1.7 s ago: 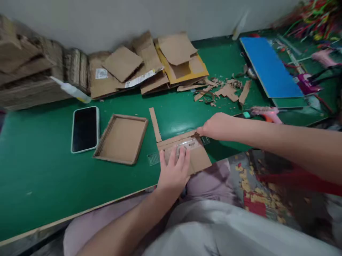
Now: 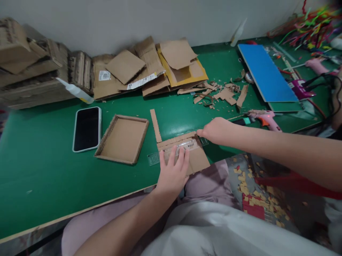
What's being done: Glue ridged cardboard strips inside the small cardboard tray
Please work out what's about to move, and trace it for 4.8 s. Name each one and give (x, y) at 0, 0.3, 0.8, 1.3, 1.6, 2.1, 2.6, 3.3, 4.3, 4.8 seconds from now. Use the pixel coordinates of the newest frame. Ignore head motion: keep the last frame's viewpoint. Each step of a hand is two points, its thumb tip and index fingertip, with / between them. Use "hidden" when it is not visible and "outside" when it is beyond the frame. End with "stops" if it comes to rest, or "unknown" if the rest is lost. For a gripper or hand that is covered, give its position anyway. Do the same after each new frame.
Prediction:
flat brown cardboard sheet: (185, 154) (185, 154) (185, 154) (185, 154) (185, 154) (185, 154) (185, 154) (185, 154) (185, 159) (192, 162)
clear plastic ruler: (178, 150) (178, 150) (179, 150) (179, 150) (179, 150) (179, 150) (179, 150) (179, 149) (207, 124) (205, 124)
black and green utility knife: (230, 126) (230, 123) (228, 125) (229, 127) (229, 128) (230, 131) (233, 131) (223, 145) (249, 153) (228, 181)
right hand: (209, 133)/(202, 134) (208, 131)/(208, 131) (209, 131)/(206, 132) (209, 133)/(207, 133) (208, 134)/(208, 133) (212, 134)/(209, 134) (211, 136)/(207, 136) (203, 147)/(201, 137) (229, 140)/(233, 136) (208, 165)/(213, 162)

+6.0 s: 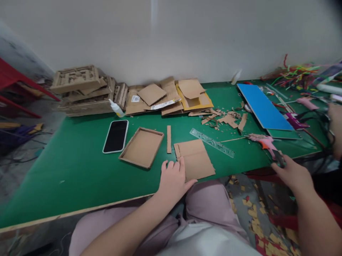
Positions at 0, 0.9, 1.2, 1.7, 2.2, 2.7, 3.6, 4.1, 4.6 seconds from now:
flat brown cardboard sheet: (194, 159) (192, 153) stops
black and green utility knife: (282, 164) (286, 168) (275, 167) (219, 160) (209, 148) (230, 168) (214, 189) stops
left hand: (195, 180)/(182, 158) (186, 170)/(179, 152) (188, 173)/(183, 154) (172, 152)/(172, 146) (178, 153)/(178, 147) (192, 173)/(186, 158) (187, 173)/(185, 160) unknown
right hand: (271, 163)/(275, 157) (273, 158)/(278, 157) (265, 151)/(270, 148) (205, 146)/(204, 137) (205, 143)/(200, 144) (214, 167)/(214, 156) (197, 178)/(192, 172) unknown

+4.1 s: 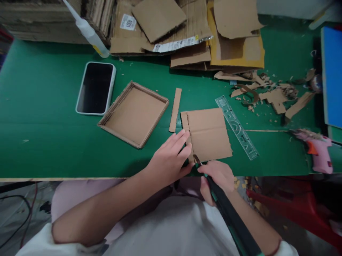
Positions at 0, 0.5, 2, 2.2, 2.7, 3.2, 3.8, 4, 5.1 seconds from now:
black and green utility knife: (230, 211) (229, 210) (233, 209) (232, 209) (240, 212) (232, 209) (239, 212) (236, 212) (228, 211)

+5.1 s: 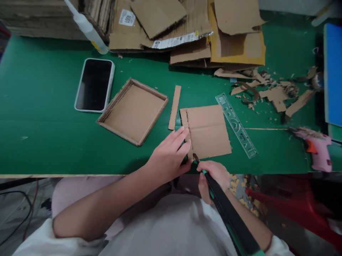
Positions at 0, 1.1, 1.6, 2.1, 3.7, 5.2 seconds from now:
flat brown cardboard sheet: hidden (206, 132) (206, 133) (206, 132) (202, 138) (200, 142)
black and green utility knife: (227, 208) (232, 211) (228, 211) (238, 213) hidden (237, 127)
right hand: (202, 176)/(199, 172) (207, 180)/(202, 178) (202, 180)/(199, 178) (208, 178)/(204, 178) unknown

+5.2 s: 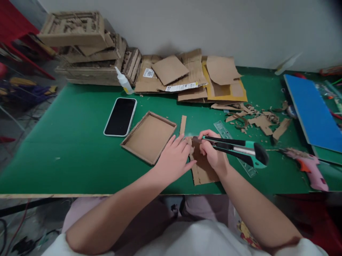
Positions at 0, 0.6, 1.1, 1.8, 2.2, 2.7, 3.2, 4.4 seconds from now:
black and green utility knife: (234, 149) (231, 148) (227, 149) (231, 147) (234, 147) (228, 148) (223, 150) (230, 145)

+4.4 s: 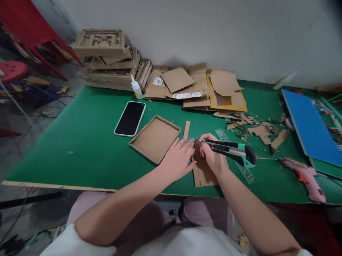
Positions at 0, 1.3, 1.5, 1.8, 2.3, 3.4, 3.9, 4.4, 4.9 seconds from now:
black and green utility knife: (230, 150) (228, 164) (224, 168) (229, 173) (232, 166) (223, 217) (224, 235) (229, 242) (235, 250)
left hand: (196, 161)/(193, 150) (196, 165)/(194, 148) (196, 167)/(194, 148) (196, 165)/(195, 147) (194, 177)/(194, 156) (197, 174)/(193, 157) stops
right hand: (203, 143)/(201, 142) (202, 150)/(199, 149) (202, 153)/(199, 152) (203, 156)/(201, 154) (205, 153)/(203, 152) (204, 182)/(201, 179) (206, 196)/(202, 193) unknown

